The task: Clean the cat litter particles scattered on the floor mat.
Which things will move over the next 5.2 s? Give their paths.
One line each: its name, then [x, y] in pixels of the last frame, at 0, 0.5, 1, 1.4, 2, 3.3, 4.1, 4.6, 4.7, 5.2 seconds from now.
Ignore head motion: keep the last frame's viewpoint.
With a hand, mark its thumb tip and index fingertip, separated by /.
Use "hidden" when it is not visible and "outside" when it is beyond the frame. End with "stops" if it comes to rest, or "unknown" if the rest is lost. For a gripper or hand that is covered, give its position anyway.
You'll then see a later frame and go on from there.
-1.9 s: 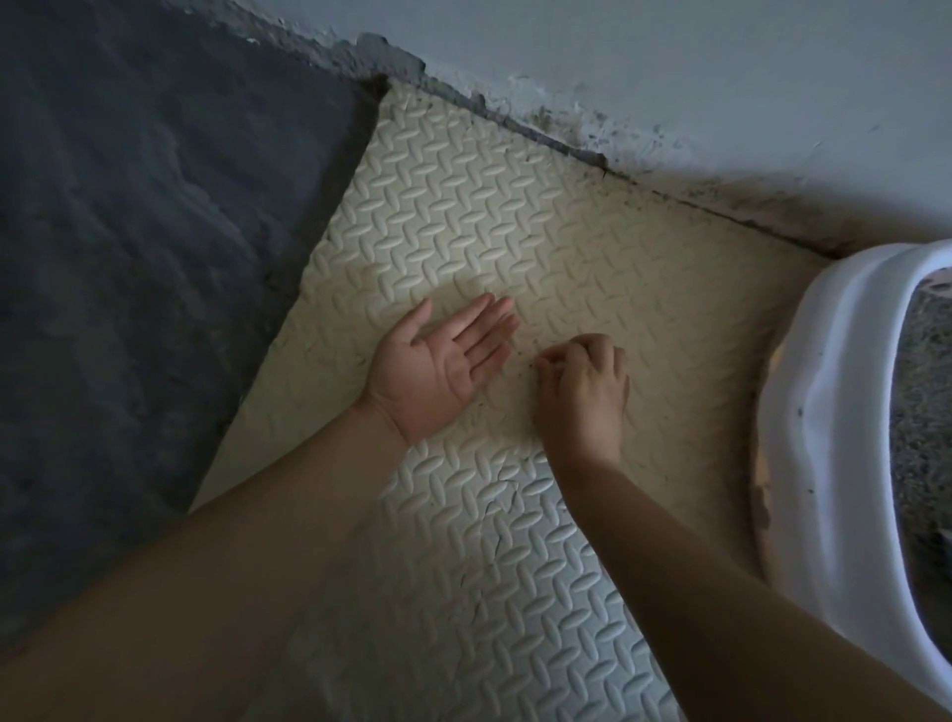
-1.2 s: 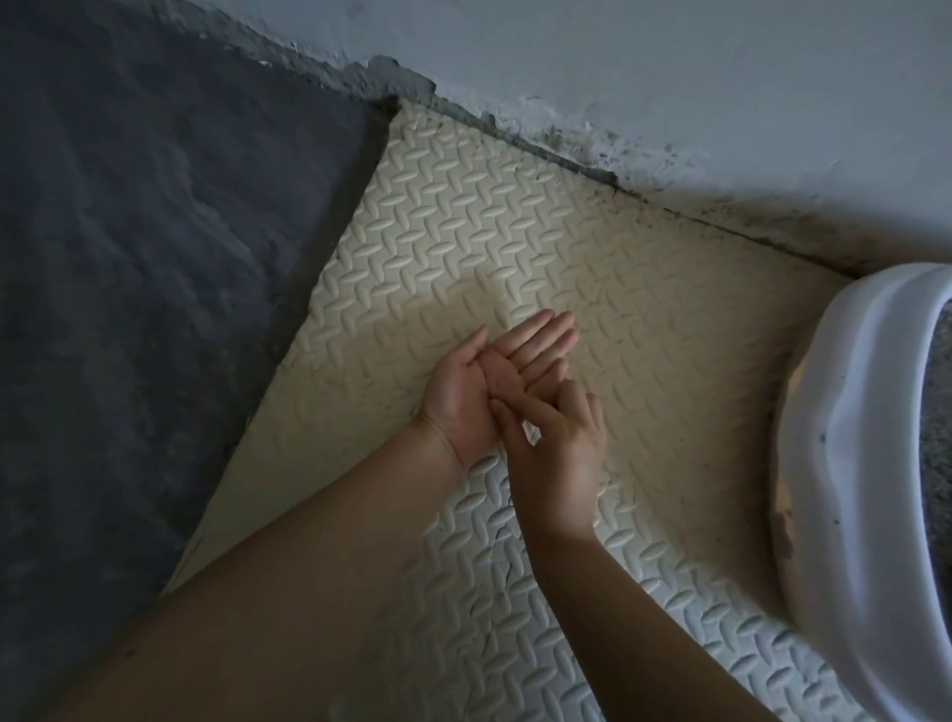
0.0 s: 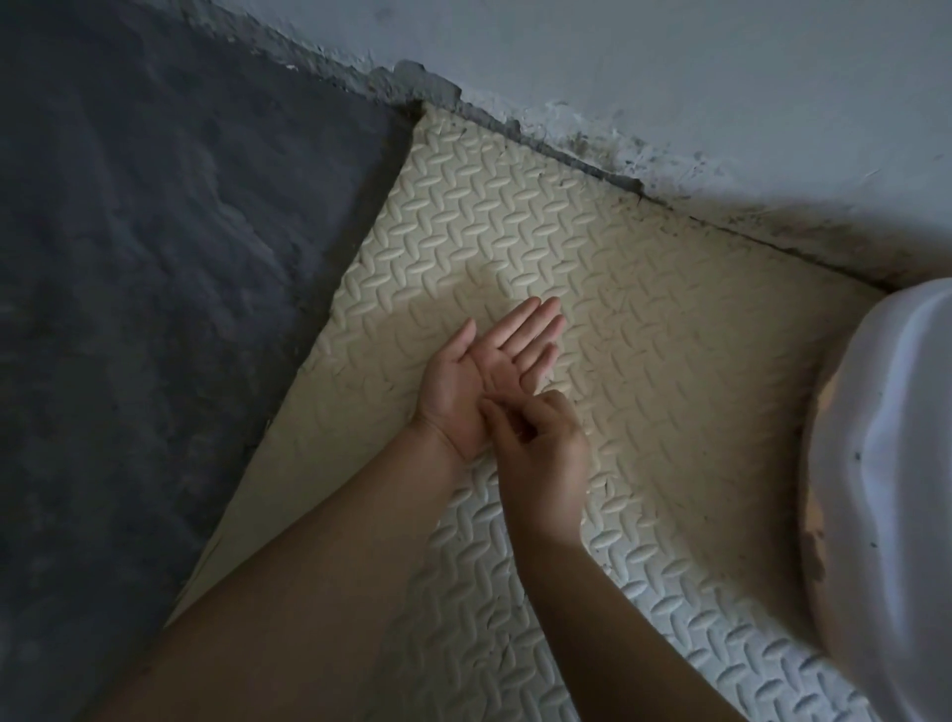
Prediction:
right hand: [487, 404]/[488, 390] [558, 401]/[571, 381] [566, 396]/[563, 388] [550, 402]/[549, 403] [492, 410]/[487, 395] [505, 414]/[508, 406] [585, 410]/[596, 392] [580, 397]/[580, 391] [578, 397]/[577, 393] [485, 419]/[490, 403]

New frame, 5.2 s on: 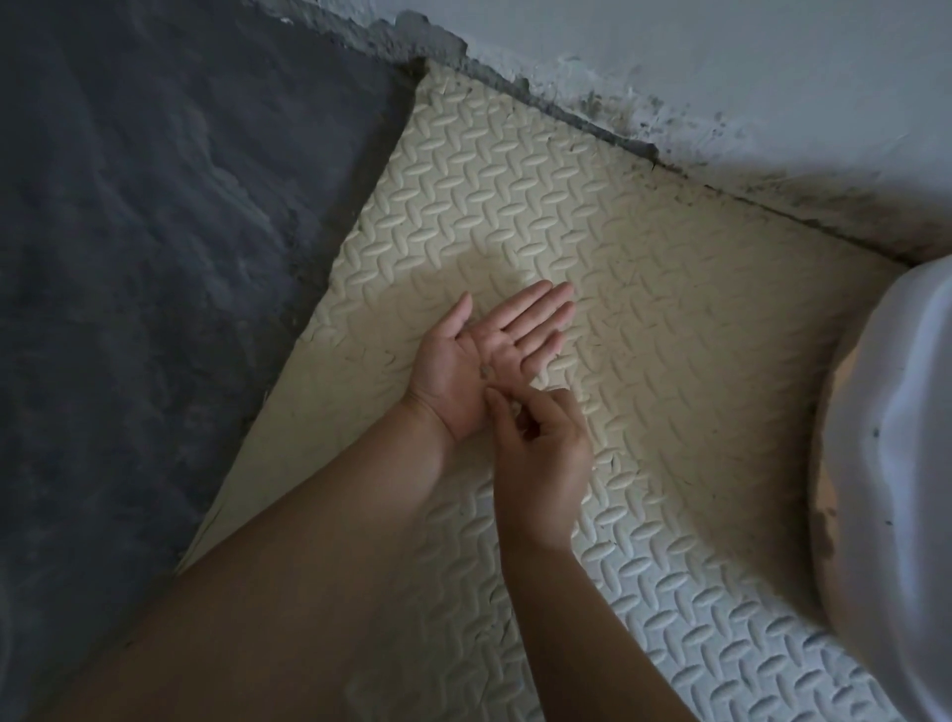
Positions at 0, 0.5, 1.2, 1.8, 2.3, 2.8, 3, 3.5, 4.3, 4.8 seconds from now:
small bunch of cat litter particles: [486, 371] [483, 366] [398, 341] [375, 348] [441, 374] [469, 388] [462, 389] [333, 365] [351, 370] [388, 310]
left hand: [483, 296]/[560, 300] [481, 295]/[560, 294] [386, 274]/[460, 263] [356, 283]/[436, 269] [421, 302]/[500, 292] [451, 305]/[544, 297] [444, 308]/[535, 297] [306, 294]/[387, 270] [322, 295]/[405, 277] [347, 223]/[441, 203]
right hand: [490, 392]/[495, 376] [534, 381]/[539, 366] [542, 395]/[546, 376] [558, 356]/[559, 358] [460, 385]/[465, 388] [477, 398]/[479, 388] [473, 401]/[475, 389] [469, 395]/[475, 381] [387, 364]/[392, 355] [384, 321]/[384, 299]

